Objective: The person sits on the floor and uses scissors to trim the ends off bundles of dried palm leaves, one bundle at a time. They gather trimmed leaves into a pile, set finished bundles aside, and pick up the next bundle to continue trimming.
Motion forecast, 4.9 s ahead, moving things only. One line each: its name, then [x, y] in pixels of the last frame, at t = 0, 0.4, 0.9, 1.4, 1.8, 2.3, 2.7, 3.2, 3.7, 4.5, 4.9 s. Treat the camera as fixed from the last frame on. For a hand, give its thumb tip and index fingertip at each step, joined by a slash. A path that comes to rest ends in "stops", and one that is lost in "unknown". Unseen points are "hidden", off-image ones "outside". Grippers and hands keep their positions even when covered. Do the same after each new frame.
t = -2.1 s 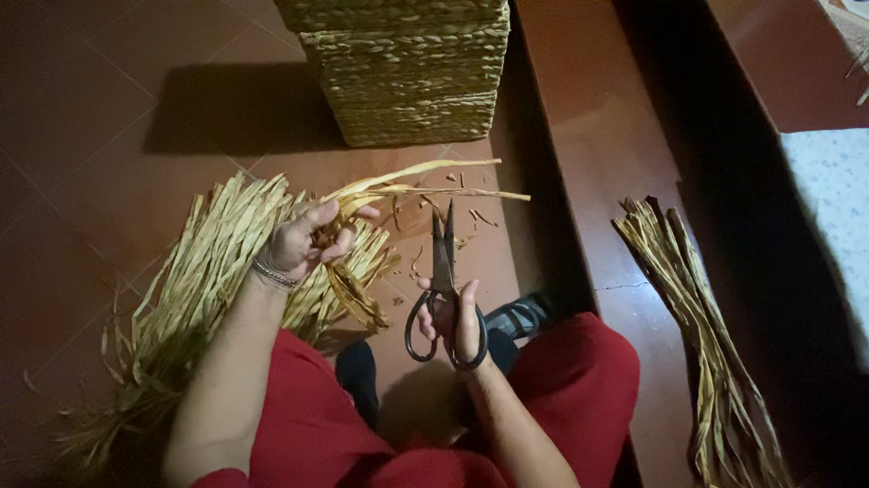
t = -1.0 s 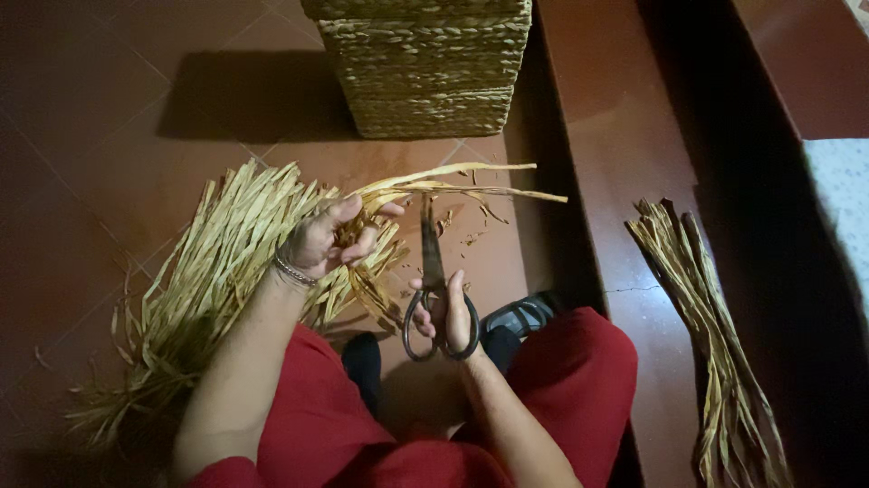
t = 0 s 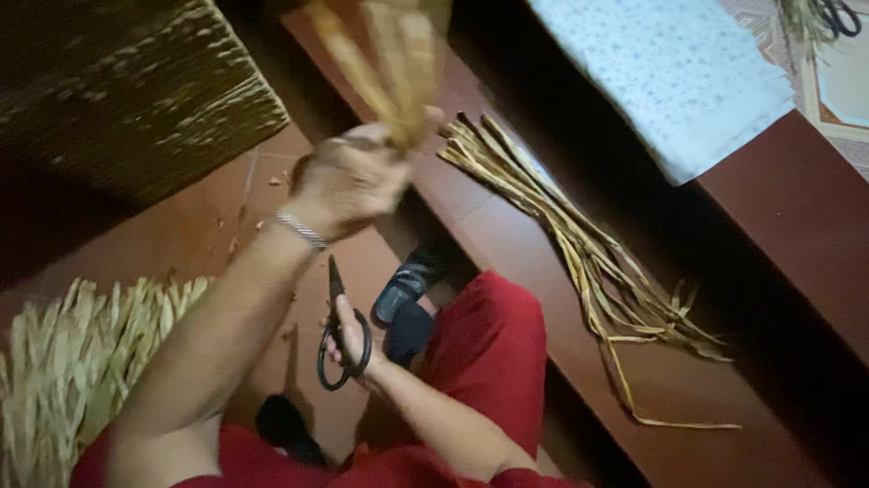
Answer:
large black scissors: [338, 319] [348, 301] [374, 283] [364, 290] [359, 234] [369, 279] [365, 273] [366, 278] [355, 281] [363, 285] [352, 284]
bundle of dried palm leaves: [401, 108] [579, 239] [594, 232] outside [626, 137] [607, 233] [572, 225] hidden hidden hidden hidden
left hand: [402, 158]/[424, 122] [591, 238]/[612, 238] [605, 232]/[612, 230] [582, 43]/[593, 32] [664, 137]/[636, 139] [644, 263]/[680, 252] [501, 231]/[512, 216] [216, 306]/[215, 299] [279, 337]/[268, 315] [251, 320]/[203, 316] [236, 356]/[175, 359]
right hand: [344, 295]/[322, 324] [351, 283]/[328, 312] [367, 276]/[343, 304] [367, 272]/[348, 304] [364, 272]/[347, 309] [376, 263]/[359, 295] [370, 267]/[354, 294] [366, 266]/[353, 282] [351, 272]/[347, 292] [358, 273]/[355, 293] [347, 274]/[345, 293]

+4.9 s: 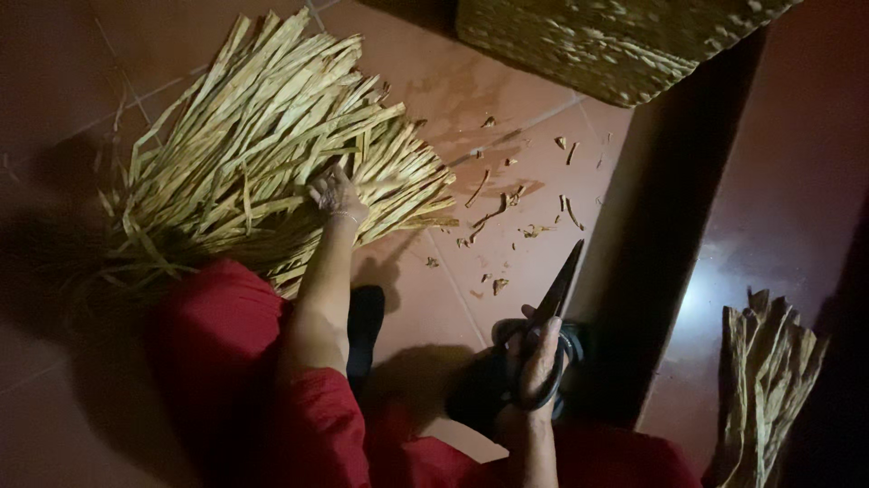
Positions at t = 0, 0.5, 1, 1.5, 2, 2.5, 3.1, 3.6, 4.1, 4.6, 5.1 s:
large black scissors: [546, 323] [544, 315] [546, 321] [527, 306] [522, 326] [497, 325] [492, 315] [487, 317] [489, 309] [534, 321] [537, 328]
bundle of dried palm leaves: hidden [391, 228] [388, 232] [452, 238] [476, 253] [470, 266] [466, 270] [459, 262] [461, 268] [404, 179] [424, 221]
left hand: [370, 209]/[334, 160] [395, 235]/[393, 214] [408, 226]/[411, 221] [486, 233]/[489, 227] [495, 268]/[500, 246] [496, 266]/[503, 255] [494, 257]/[499, 258] [483, 248]/[482, 249] [487, 258]/[485, 264] [428, 185]/[422, 184] [442, 227]/[442, 219]
right hand: [559, 320]/[525, 312] [559, 316]/[524, 302] [560, 320]/[527, 302] [534, 322]/[514, 294] [513, 343]/[509, 315] [483, 338]/[509, 313] [475, 329]/[496, 316] [473, 331]/[494, 306] [478, 322]/[489, 311] [550, 331]/[517, 308] [555, 335]/[517, 314]

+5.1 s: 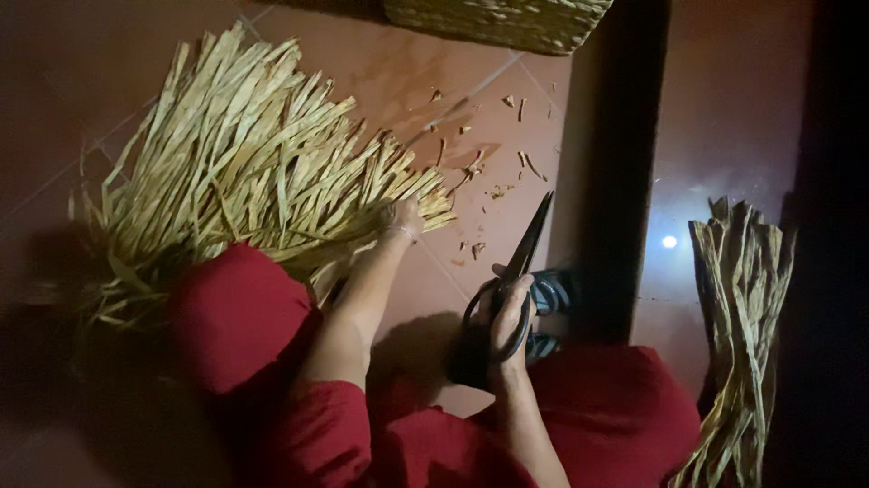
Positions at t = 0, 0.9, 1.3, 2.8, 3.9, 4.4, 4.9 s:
large black scissors: [513, 277] [462, 267] [452, 262] [439, 265] [485, 260] [508, 271] [509, 270]
bundle of dried palm leaves: [398, 207] [405, 202] [397, 210] [394, 211] [383, 198] [373, 196] [374, 218]
left hand: [416, 209]/[415, 202] [421, 194]/[416, 200] [415, 199]/[426, 196] [418, 209]/[403, 220] [402, 197]/[400, 209] [391, 199]/[386, 189] [392, 228]/[388, 225]
right hand: [530, 278]/[494, 269] [454, 274]/[458, 262] [443, 278]/[450, 263] [428, 274]/[442, 266] [495, 263]/[467, 256] [527, 271]/[495, 260] [529, 271]/[492, 260]

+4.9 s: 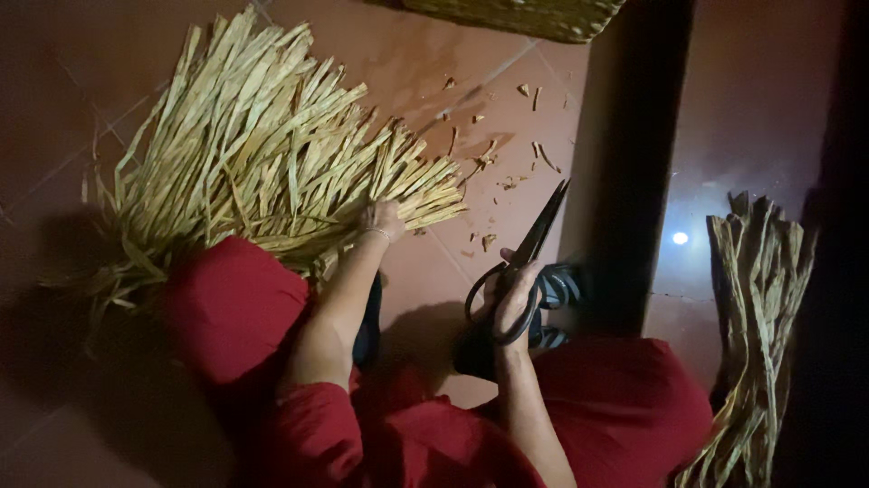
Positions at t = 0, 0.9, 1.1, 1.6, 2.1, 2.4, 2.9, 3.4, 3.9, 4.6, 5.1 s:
large black scissors: [520, 262] [491, 252] [488, 254] [485, 254] [525, 259] [526, 259] [526, 260] [537, 269] [505, 250] [477, 250] [471, 253]
bundle of dried palm leaves: [383, 207] [449, 194] [446, 196] [444, 202] [379, 179] [362, 162] [401, 198] [419, 191] [434, 170] [436, 182] [431, 183]
left hand: [402, 218]/[398, 214] [471, 198]/[472, 194] [469, 200]/[469, 198] [465, 203]/[468, 198] [398, 156]/[395, 165] [386, 159]/[372, 151] [429, 196]/[422, 195] [432, 188]/[433, 185] [455, 166]/[445, 167] [451, 181]/[445, 186] [453, 183]/[454, 176]
right hand: [541, 263]/[503, 251] [483, 267]/[490, 247] [477, 269]/[491, 245] [472, 266]/[484, 256] [534, 265]/[507, 251] [537, 271]/[507, 256] [537, 272]/[509, 257] [546, 278]/[514, 266] [502, 260]/[493, 258] [477, 263]/[463, 253] [464, 262]/[465, 252]

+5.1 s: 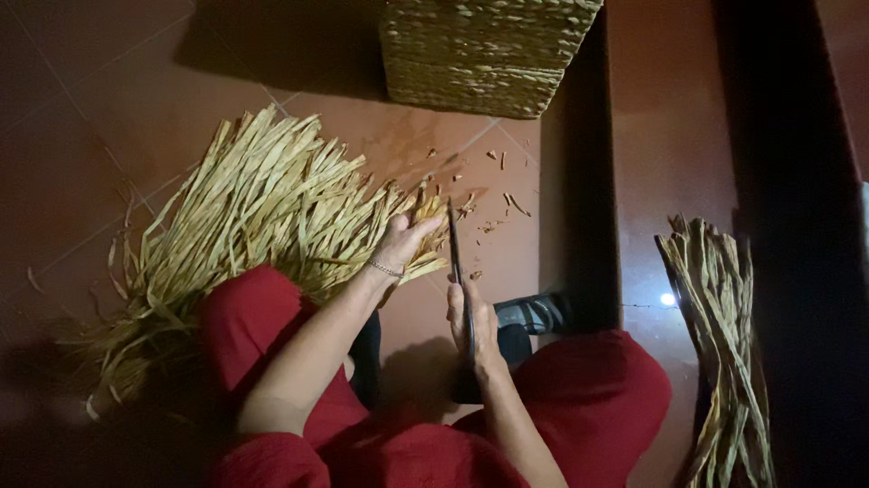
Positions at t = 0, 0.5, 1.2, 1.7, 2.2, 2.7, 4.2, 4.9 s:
large black scissors: [459, 279] [459, 280] [480, 272] [515, 282] [525, 285] [511, 285] [444, 283] [452, 279]
bundle of dried palm leaves: [421, 224] [422, 229] [415, 230] [406, 243] [413, 261] [410, 246] [396, 236] [402, 239]
left hand: [439, 222]/[440, 218] [439, 231]/[438, 230] [434, 229]/[433, 229] [430, 249]/[422, 237] [423, 252]/[421, 252] [425, 239]/[422, 240] stops
right hand: [454, 285]/[454, 280] [449, 289]/[463, 277] [477, 276]/[471, 275] [516, 278]/[496, 278] [528, 282]/[505, 282] [514, 284]/[497, 282] [432, 292]/[449, 277] [444, 289]/[450, 284]

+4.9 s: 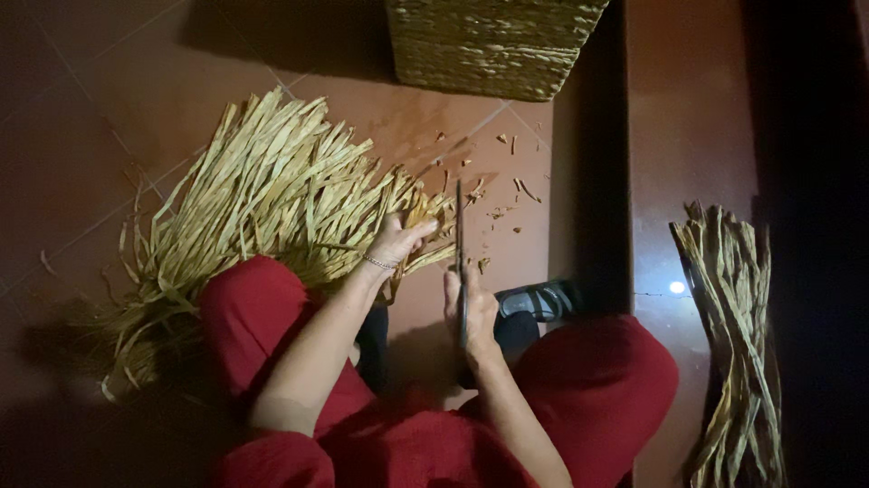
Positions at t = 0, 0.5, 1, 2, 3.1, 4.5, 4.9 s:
large black scissors: [460, 266] [532, 273] [548, 276] [469, 265] [454, 273] [540, 273] [527, 278]
bundle of dried palm leaves: [410, 225] [425, 228] [430, 253] [410, 213] [403, 225] [417, 257] [419, 246]
left hand: [435, 223]/[429, 229] [451, 238]/[445, 226] [447, 238]/[443, 246] [438, 213]/[419, 205] [432, 223]/[429, 214] [432, 237]/[427, 245] [448, 244]/[429, 233]
right hand: [452, 275]/[459, 271] [546, 275]/[516, 268] [561, 277]/[529, 270] [464, 274]/[471, 260] [443, 277]/[453, 271] [554, 277]/[522, 269] [531, 284]/[511, 275]

